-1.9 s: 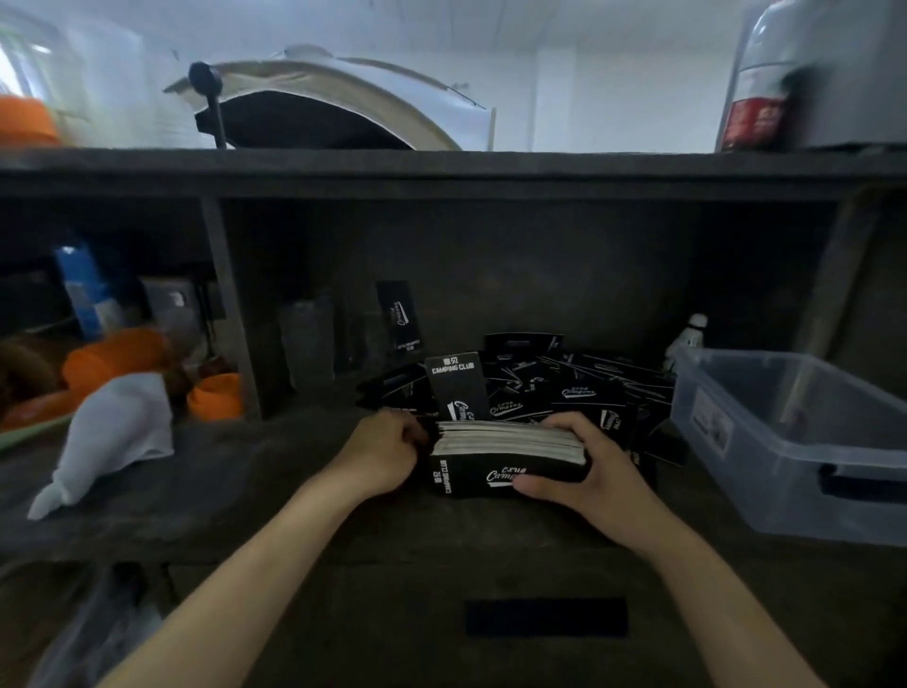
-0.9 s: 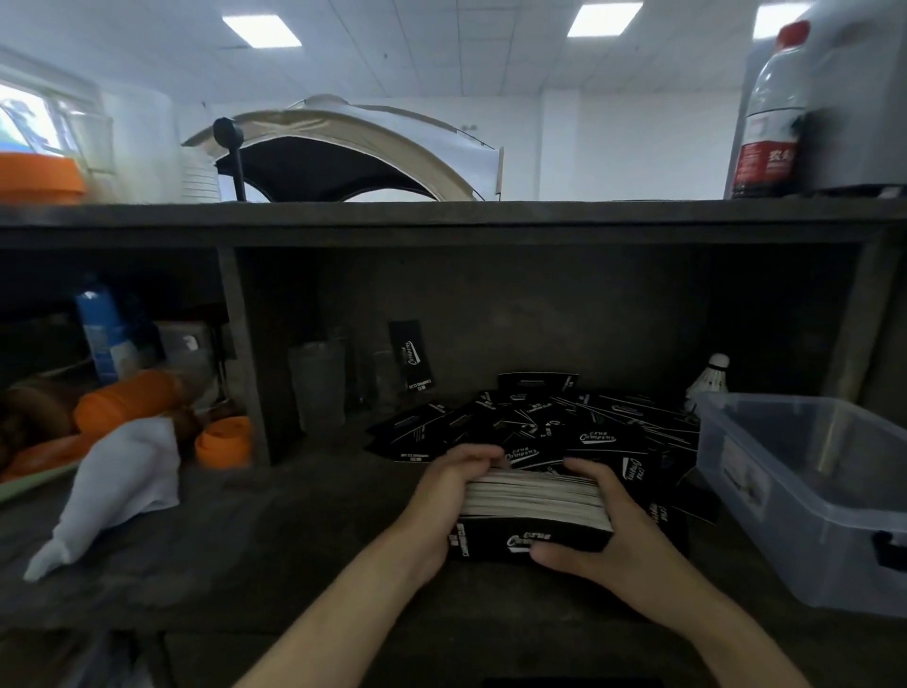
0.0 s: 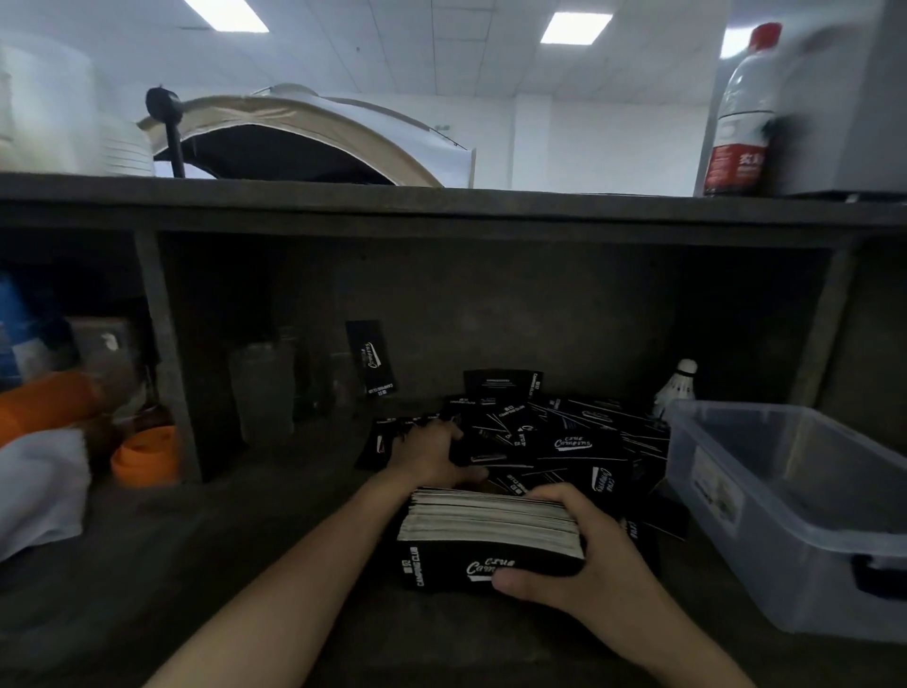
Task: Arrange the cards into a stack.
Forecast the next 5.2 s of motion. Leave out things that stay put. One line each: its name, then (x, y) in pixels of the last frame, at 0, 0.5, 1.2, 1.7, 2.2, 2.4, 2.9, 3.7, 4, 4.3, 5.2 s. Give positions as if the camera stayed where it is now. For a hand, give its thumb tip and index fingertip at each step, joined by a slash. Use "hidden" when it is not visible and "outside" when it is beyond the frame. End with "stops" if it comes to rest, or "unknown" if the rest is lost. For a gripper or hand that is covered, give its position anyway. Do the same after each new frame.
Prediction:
thick stack of black cards: (488, 542) (489, 543) (494, 544) (492, 546) (497, 546) (499, 548) (505, 558) (509, 561) (501, 568) stops
black printed card: hidden hidden (387, 470) (387, 474) (357, 472) (360, 457) (458, 461) hidden hidden hidden hidden
left hand: (487, 470)/(458, 430) (444, 435)/(462, 428) (400, 502)/(381, 470) (346, 483)/(367, 442) (369, 462)/(405, 430) (356, 446)/(353, 378) (426, 461)/(430, 394) (430, 480)/(454, 463) (391, 488)/(423, 415) (383, 518)/(388, 473) (470, 498)/(486, 517)
right hand: (497, 589)/(516, 510) (502, 589)/(521, 515) (501, 593)/(520, 514) (503, 598)/(517, 515) (510, 600)/(518, 505) (515, 600)/(516, 508) (528, 603)/(523, 510) (526, 601)/(521, 502) (514, 609)/(508, 514) stops

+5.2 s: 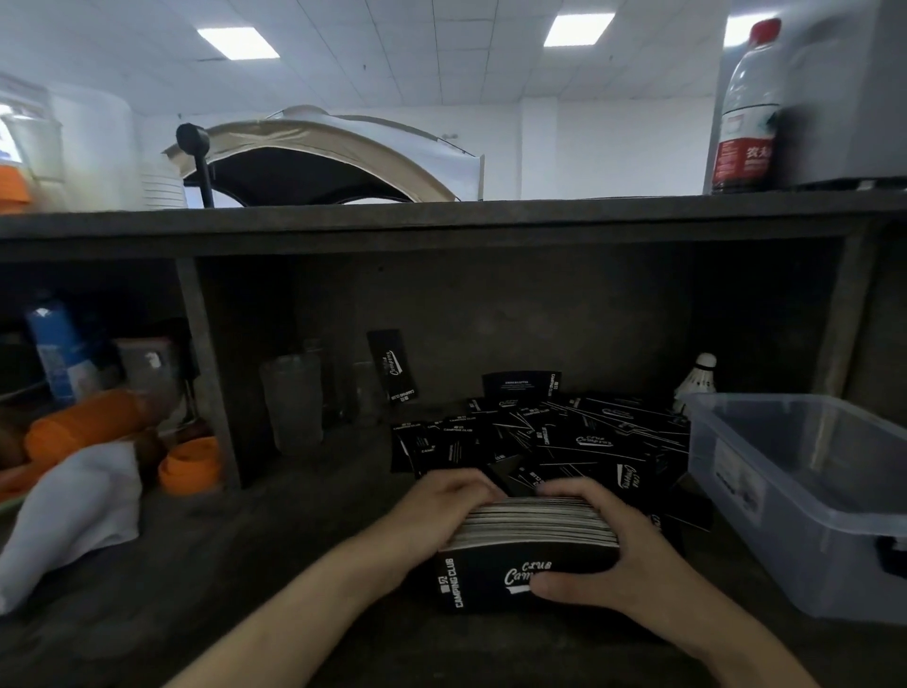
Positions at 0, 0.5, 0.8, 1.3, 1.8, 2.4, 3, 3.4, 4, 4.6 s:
pair of black printed cards: hidden hidden (436, 394) (407, 435) hidden hidden hidden hidden hidden hidden
left hand: (495, 495)/(510, 513) (481, 474)/(437, 437) (428, 409)/(433, 378) (382, 456)/(399, 403) (441, 488)/(482, 476) (483, 485)/(500, 465) (584, 490)/(585, 488) (577, 482)/(584, 487) (564, 471)/(569, 475) (386, 482)/(404, 489)
right hand: (537, 599)/(536, 489) (536, 592)/(535, 505) (537, 596)/(535, 507) (533, 600)/(533, 511) (538, 600)/(554, 467) (538, 605)/(560, 451) (536, 604)/(573, 442) (541, 599)/(562, 470) (532, 599)/(547, 473) (537, 603)/(540, 490)

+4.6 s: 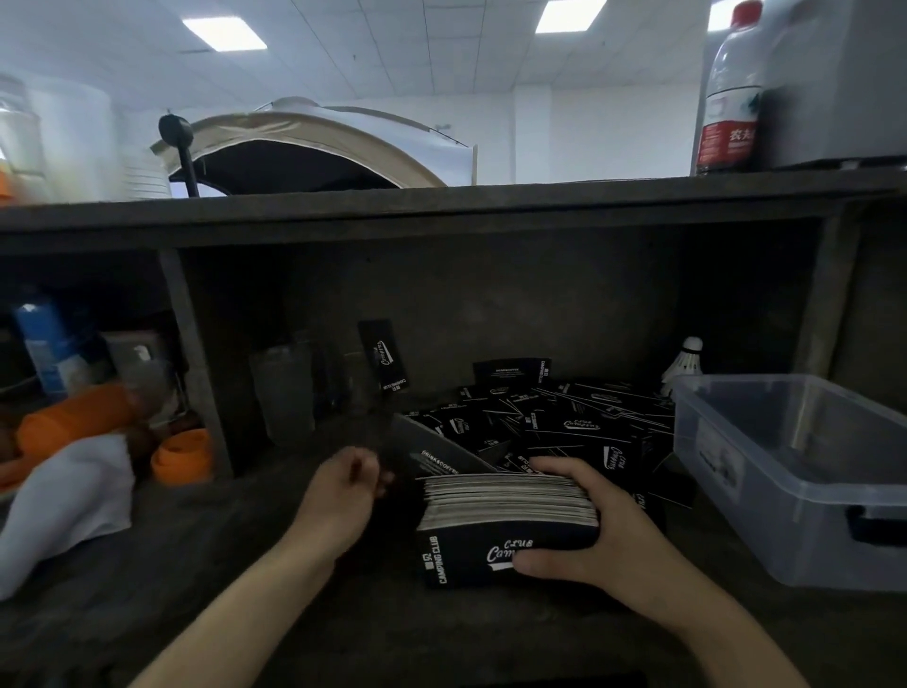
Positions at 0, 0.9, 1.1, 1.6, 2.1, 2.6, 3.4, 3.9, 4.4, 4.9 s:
small bunch of black cards: hidden hidden (470, 424) (417, 391) (435, 423) (450, 432) (493, 439) hidden hidden hidden
left hand: (374, 468)/(392, 474) (501, 445)/(430, 410) (493, 453)/(450, 426) (426, 402)/(425, 386) (452, 466)/(465, 466) (425, 431)/(437, 422) (467, 444)/(465, 445) (504, 452)/(480, 458) (437, 439)/(469, 452) (446, 431)/(474, 445)
right hand: (519, 578)/(524, 470) (519, 579)/(522, 486) (519, 578)/(522, 484) (518, 577)/(523, 488) (529, 573)/(534, 488) (532, 571)/(528, 471) (523, 576)/(525, 459) (516, 578)/(558, 414) (515, 571)/(559, 423) (515, 579)/(542, 436)

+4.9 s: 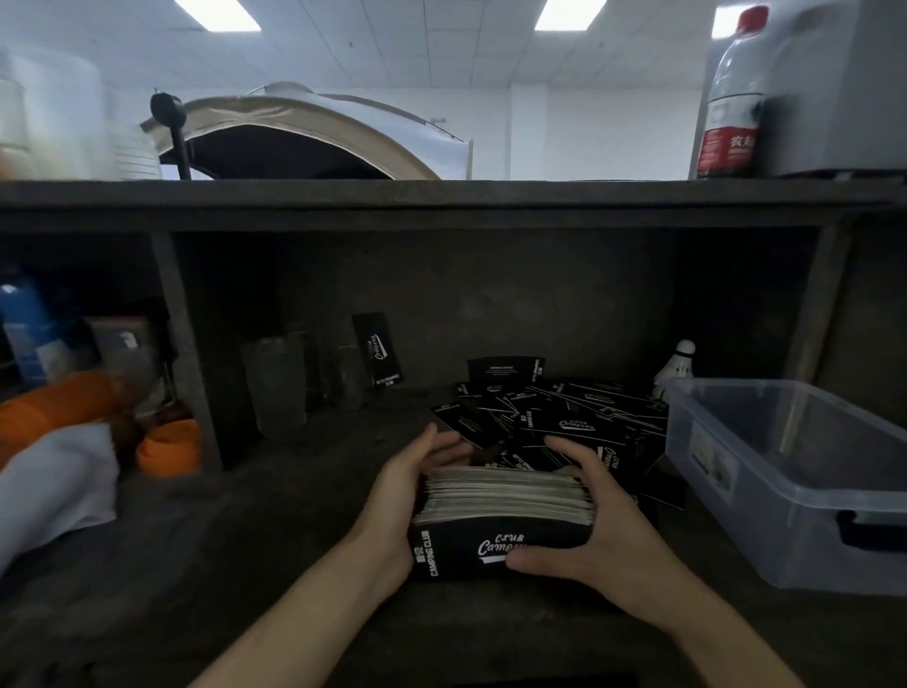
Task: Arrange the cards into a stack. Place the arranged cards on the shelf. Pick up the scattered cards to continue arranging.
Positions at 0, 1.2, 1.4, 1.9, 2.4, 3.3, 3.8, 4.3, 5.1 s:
thick stack of black cards: (502, 523) (233, 499) (220, 497) stops
thin stack of black cards: hidden hidden hidden (531, 410) (456, 421) (473, 421) (465, 449) (477, 446) (458, 466)
left hand: (444, 427)/(471, 442) (247, 540)/(266, 433) (384, 442)/(381, 385) (548, 417)/(506, 390) (448, 411)/(427, 370) (441, 446)/(447, 411) (430, 417)/(447, 410) (432, 419)/(443, 400) (372, 379)/(401, 389)
right hand: (512, 576)/(540, 435) (275, 423)/(317, 428) (506, 392)/(532, 396) (582, 427)/(587, 416) (544, 415)/(561, 389) (483, 452)/(523, 384) (476, 480)/(504, 407) (475, 479)/(491, 410) (470, 482)/(483, 435)

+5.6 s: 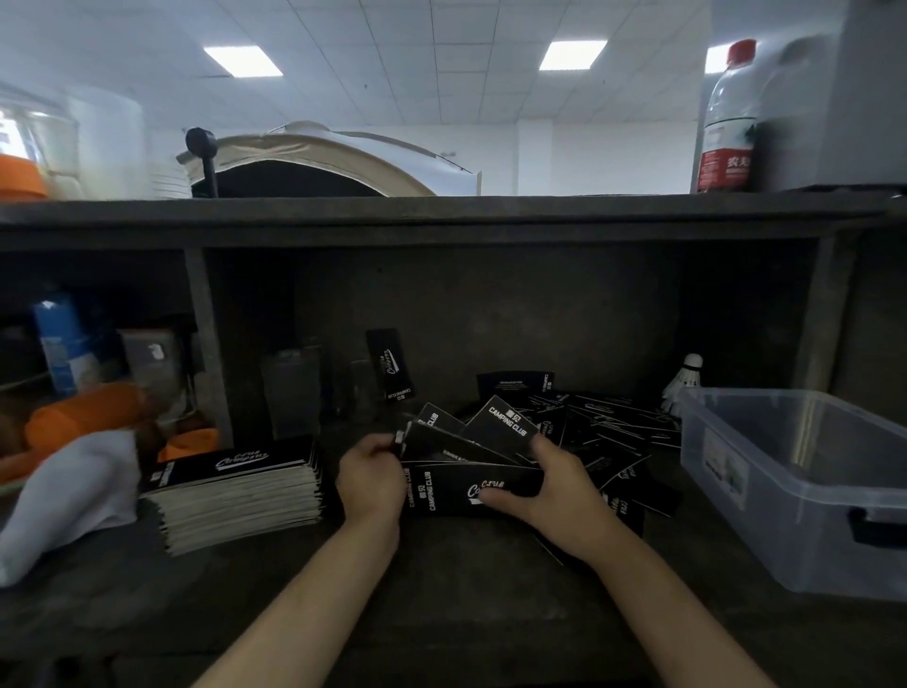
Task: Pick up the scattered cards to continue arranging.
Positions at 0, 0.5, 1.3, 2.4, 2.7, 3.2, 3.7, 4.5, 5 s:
thin stack of black cards: (468, 471) (478, 482) (476, 471) (480, 471) (480, 477) (480, 481) (490, 484) (508, 487) (510, 491)
left hand: (381, 455)/(403, 426) (424, 416)/(435, 438) (391, 433)/(397, 428) (356, 430)/(362, 414) (421, 445)/(420, 441) (410, 428)/(409, 424) (440, 441)/(447, 438) (494, 433)/(496, 438) (549, 454)/(551, 461)
right hand: (483, 494)/(494, 446) (479, 505)/(492, 451) (492, 480)/(491, 445) (496, 481)/(489, 456) (490, 478)/(489, 464) (488, 490)/(492, 455) (495, 501)/(515, 438) (518, 494)/(520, 479) (520, 495)/(527, 479)

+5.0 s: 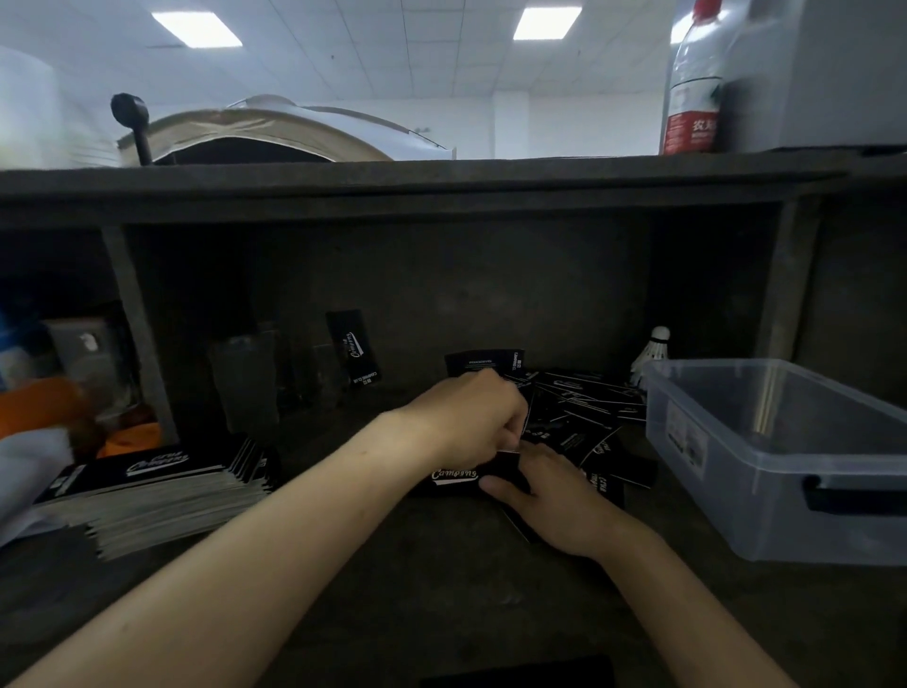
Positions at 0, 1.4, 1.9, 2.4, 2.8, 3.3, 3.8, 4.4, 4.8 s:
thin stack of black cards: (471, 474) (449, 468) (448, 470) (453, 473) (462, 466) (476, 465) (492, 466) (461, 465) (476, 469)
left hand: (509, 434)/(510, 441) (346, 418)/(356, 413) (381, 360)/(393, 384) (397, 414)/(407, 424) (412, 422)/(420, 423) (439, 413)/(448, 415) (511, 415)/(520, 419) (336, 450)/(353, 435) (419, 425)/(439, 419)
right hand: (481, 477)/(490, 460) (487, 468)/(480, 464) (485, 472)/(477, 459) (476, 483)/(479, 472) (482, 473)/(485, 451) (489, 480)/(494, 445) (492, 476)/(496, 437) (492, 481)/(495, 458) (488, 488)/(492, 454)

